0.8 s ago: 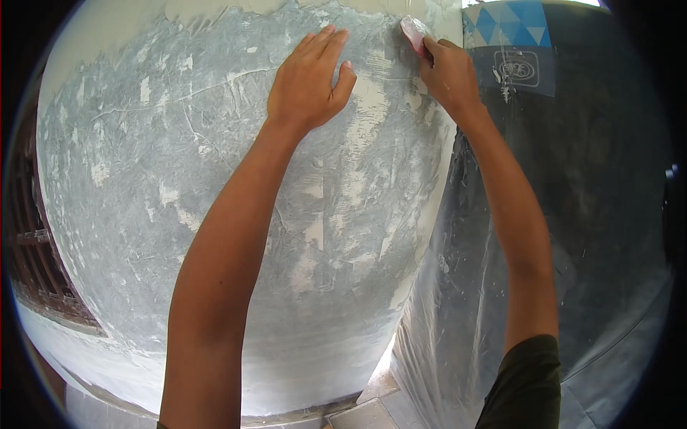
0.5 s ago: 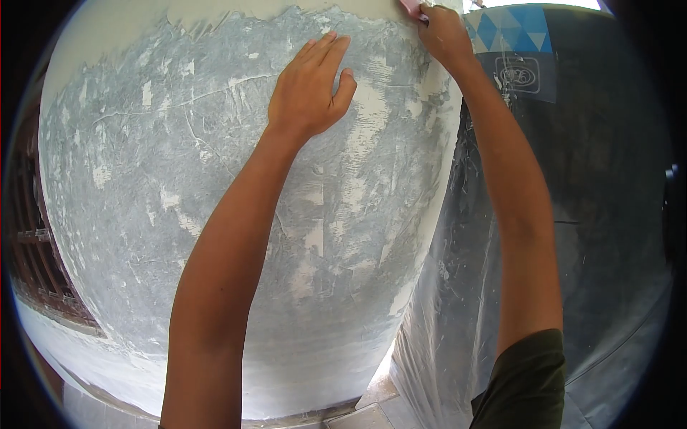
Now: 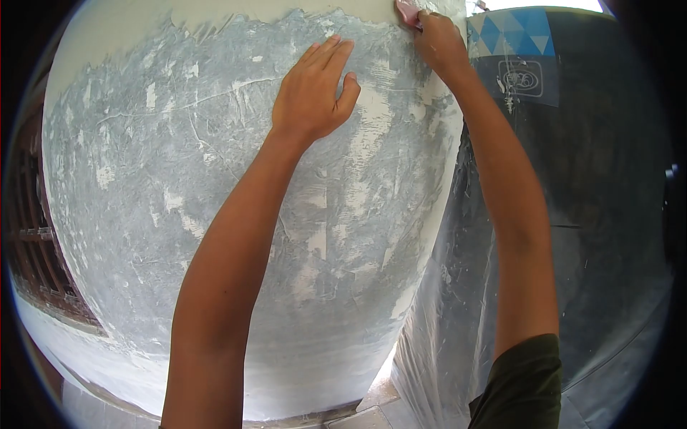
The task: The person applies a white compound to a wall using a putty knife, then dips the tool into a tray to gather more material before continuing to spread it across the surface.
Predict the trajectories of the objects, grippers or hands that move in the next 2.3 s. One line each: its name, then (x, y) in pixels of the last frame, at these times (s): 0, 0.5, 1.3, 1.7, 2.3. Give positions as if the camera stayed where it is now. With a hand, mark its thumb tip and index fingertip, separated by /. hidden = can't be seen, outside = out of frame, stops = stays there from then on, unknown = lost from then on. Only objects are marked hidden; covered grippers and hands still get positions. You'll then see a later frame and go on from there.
pink putty knife: (409, 13) (403, 10) (411, 14) (403, 29) (432, 15)
right hand: (421, 30)/(420, 22) (413, 23)/(411, 18) (416, 31)/(414, 22) (420, 53)/(415, 38) (432, 26)/(429, 12)

